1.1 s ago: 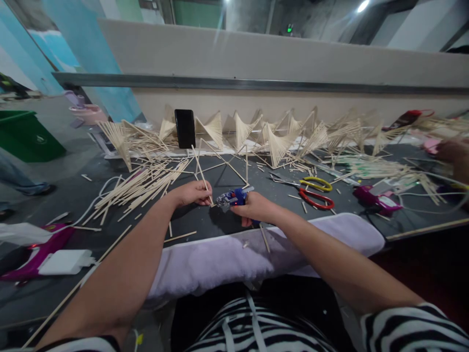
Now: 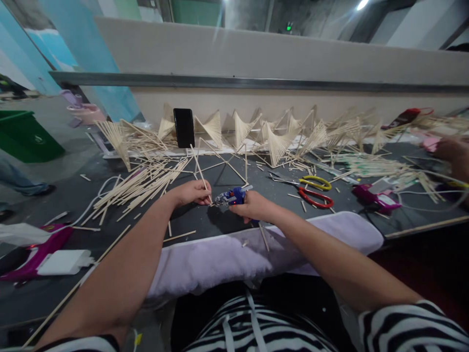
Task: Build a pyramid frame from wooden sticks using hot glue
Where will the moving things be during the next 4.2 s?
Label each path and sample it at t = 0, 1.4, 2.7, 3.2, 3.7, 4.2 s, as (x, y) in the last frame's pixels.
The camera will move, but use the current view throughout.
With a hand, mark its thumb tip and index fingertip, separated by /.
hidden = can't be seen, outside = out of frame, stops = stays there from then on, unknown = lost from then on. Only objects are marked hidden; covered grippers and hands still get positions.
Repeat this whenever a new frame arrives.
blue hot glue gun: (235, 197) (274, 197) stops
thin wooden stick: (260, 224) (257, 219) (229, 181) (229, 180) stops
right hand: (231, 210)/(237, 212) (256, 222)/(262, 223) (220, 188)/(221, 187) (218, 191)/(219, 190) stops

